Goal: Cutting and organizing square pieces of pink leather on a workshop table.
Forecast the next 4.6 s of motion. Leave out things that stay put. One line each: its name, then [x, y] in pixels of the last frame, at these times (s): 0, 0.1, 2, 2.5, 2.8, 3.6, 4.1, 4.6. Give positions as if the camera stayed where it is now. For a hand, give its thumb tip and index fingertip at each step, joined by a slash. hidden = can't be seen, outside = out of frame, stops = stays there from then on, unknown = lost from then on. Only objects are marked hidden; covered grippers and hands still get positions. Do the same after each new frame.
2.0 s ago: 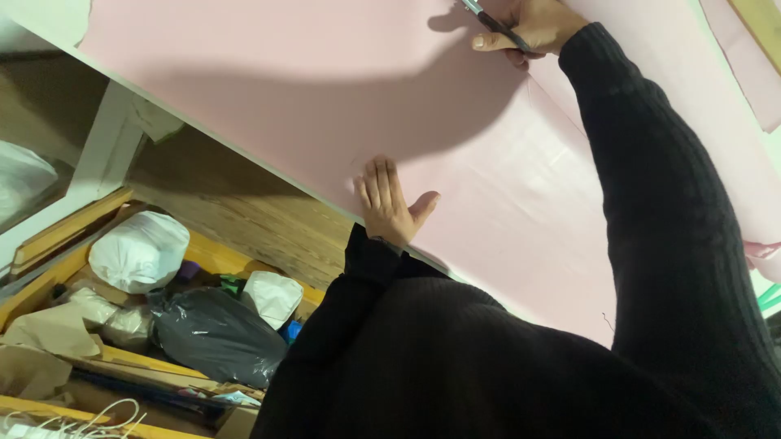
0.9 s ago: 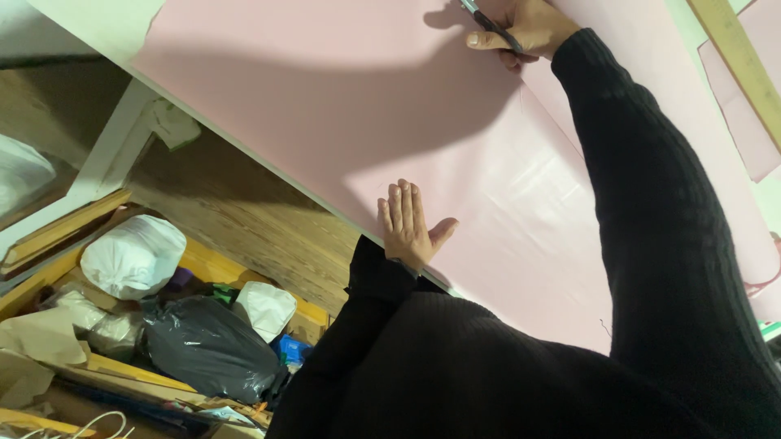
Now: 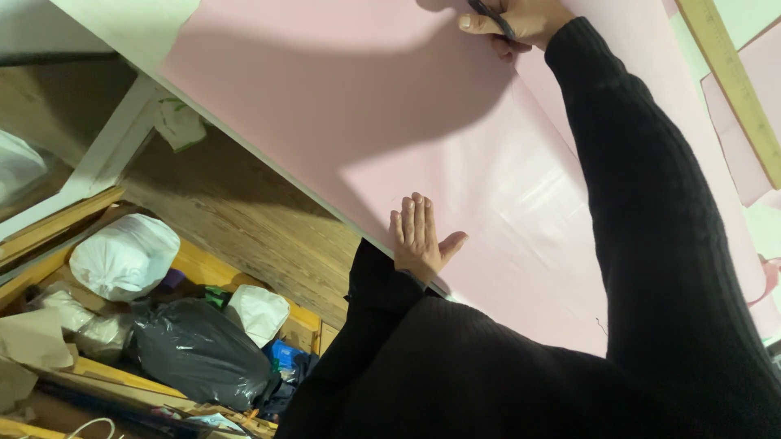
black-handled scissors: [486, 11] [486, 7] hidden [557, 264] [528, 293] [419, 246] [424, 240] [427, 243]
long pink leather strip: [421, 140] [421, 140] [421, 140] [536, 204] [509, 232] stops
left hand: [465, 234]/[424, 199] [466, 234]/[425, 198] [478, 212]/[436, 176] [455, 214]/[410, 171] [392, 154]/[361, 116] [415, 146]/[382, 84] [426, 151]/[389, 87] [428, 148]/[387, 87]

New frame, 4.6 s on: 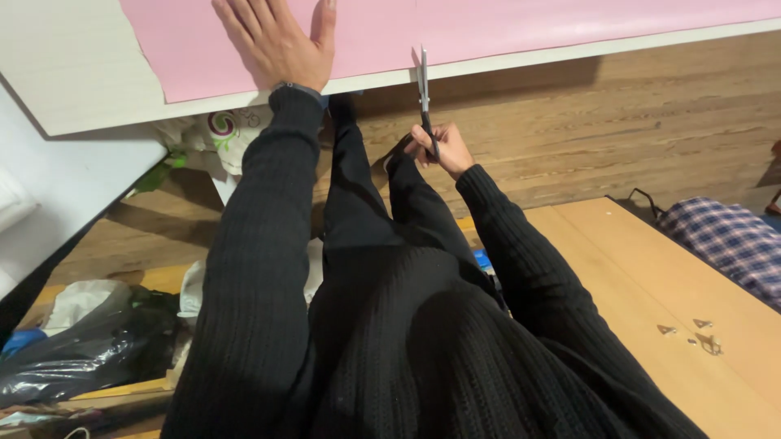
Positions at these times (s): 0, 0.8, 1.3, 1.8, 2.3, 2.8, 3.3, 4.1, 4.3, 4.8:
black-handled scissors: [426, 105] [424, 108] [422, 111] [419, 104] [421, 86] [415, 67] [413, 47] [411, 13] [410, 6] outside
left hand: outside [339, 2]/outside [406, 108]/[414, 64] [402, 115]/[406, 73] [407, 114]/[405, 73] [407, 124]/[403, 81] [405, 129]/[403, 85] [404, 133]/[402, 85] [405, 136]/[403, 85] [405, 139]/[405, 92]
right hand: [416, 127]/[412, 152] [411, 131]/[416, 162] [409, 130]/[416, 161] [404, 124]/[414, 156] [408, 105]/[416, 140] [404, 88]/[412, 125] [400, 65]/[411, 106] [395, 29]/[412, 77] [394, 20]/[410, 71] [388, 5]/[402, 57]

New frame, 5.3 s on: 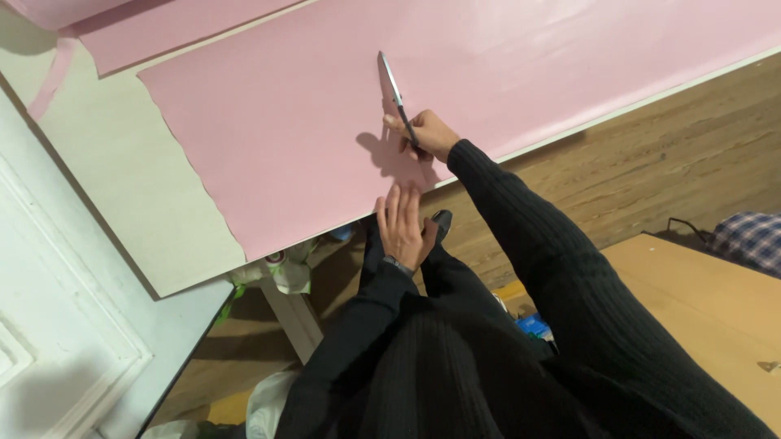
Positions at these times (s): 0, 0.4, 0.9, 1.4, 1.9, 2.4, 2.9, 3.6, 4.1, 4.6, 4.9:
black-handled scissors: [399, 104] [402, 102] [397, 101] [391, 108] [403, 133] [394, 108] [394, 105] [389, 87] [385, 90] [384, 76] [382, 73]
left hand: [424, 217]/[417, 185] [413, 166]/[388, 138] [429, 168]/[389, 139] [428, 161]/[414, 139] outside outside [168, 46]/outside [396, 156]/[360, 124] [384, 155]/[364, 132] [385, 162]/[375, 131] [401, 169]/[375, 134]
right hand: [387, 118]/[405, 150] [388, 115]/[403, 148] [384, 116]/[407, 147] [380, 128]/[396, 152] [394, 126]/[392, 140] [381, 123]/[399, 153] [379, 119]/[397, 151] [375, 106]/[396, 134] [372, 106]/[394, 136] [370, 97]/[395, 129] [366, 88]/[392, 121]

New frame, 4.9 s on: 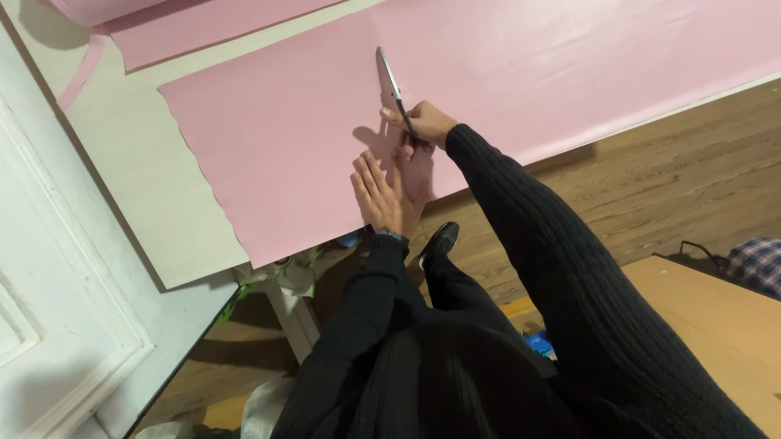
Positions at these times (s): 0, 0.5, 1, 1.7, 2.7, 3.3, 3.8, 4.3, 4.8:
black-handled scissors: [398, 96] [382, 77] [378, 56] [618, 234] [576, 194] [615, 186] [736, 169] outside outside
square pink leather piece: hidden hidden [280, 149] [277, 189] outside stops
left hand: [412, 187]/[389, 153] [425, 183]/[386, 152] [429, 185]/[392, 157] [375, 181]/[328, 159] [517, 139]/[475, 115] [486, 129]/[445, 98] [474, 108]/[441, 75] [469, 109]/[435, 74] [473, 115]/[434, 78]
right hand: [383, 110]/[405, 141] [367, 96]/[392, 128] [367, 71]/[388, 108] [595, 244]/[571, 261] [581, 215]/[563, 227] [608, 209]/[618, 221] [709, 203]/[717, 182] outside outside

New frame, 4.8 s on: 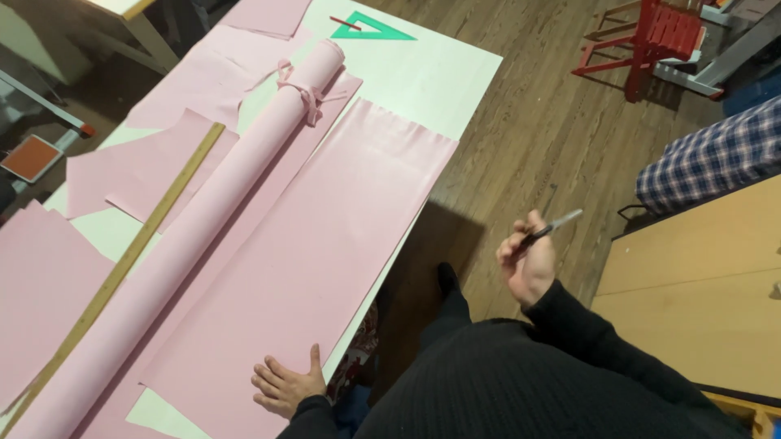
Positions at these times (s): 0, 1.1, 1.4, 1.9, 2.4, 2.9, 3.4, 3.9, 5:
black-handled scissors: [545, 230] [565, 283] [626, 299] [701, 357] [731, 340] [656, 295] [457, 295] [383, 329] [375, 320]
left hand: [316, 349]/[265, 360] [314, 352]/[263, 364] [318, 353]/[263, 365] [324, 346]/[268, 358] [325, 346]/[268, 359] [323, 349]/[265, 363] [326, 359]/[269, 377] [311, 340]/[252, 362] [309, 342]/[251, 374]
right hand: [539, 216]/[521, 229] [567, 276]/[549, 284] [625, 281]/[602, 281] [636, 309]/[627, 297] [744, 373]/[662, 329] [574, 286]/[576, 274] [460, 323]/[472, 332] [389, 348]/[415, 364] [380, 340]/[409, 348]

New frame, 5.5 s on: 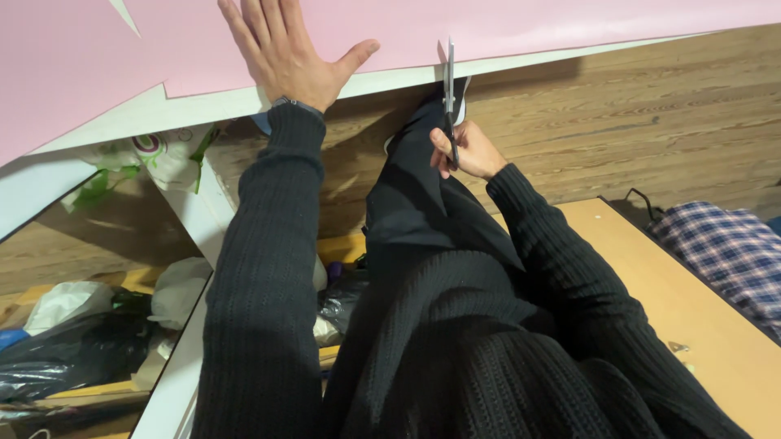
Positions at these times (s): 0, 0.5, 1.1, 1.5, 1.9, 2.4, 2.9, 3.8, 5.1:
black-handled scissors: [449, 105] [449, 104] [445, 106] [449, 110] [448, 103] [455, 90] [461, 70] [467, 38] [450, 36]
long pink leather strip: [433, 29] [433, 29] [433, 29] [433, 29] [433, 29] [433, 29] [433, 29] [433, 29] [483, 12]
left hand: [379, 40]/outside [382, 40]/outside [422, 101]/[426, 47] [421, 114]/[436, 59] [430, 118]/[435, 70] [439, 142]/[440, 98] [439, 161]/[442, 115] [441, 168]/[443, 124] [452, 171]/[445, 122]
right hand: [432, 131]/[438, 166] [431, 134]/[437, 171] [430, 133]/[437, 174] [430, 138]/[437, 178] [430, 127]/[440, 169] [435, 113]/[444, 159] [442, 93]/[451, 143] [447, 61]/[450, 118] [432, 56]/[437, 113]

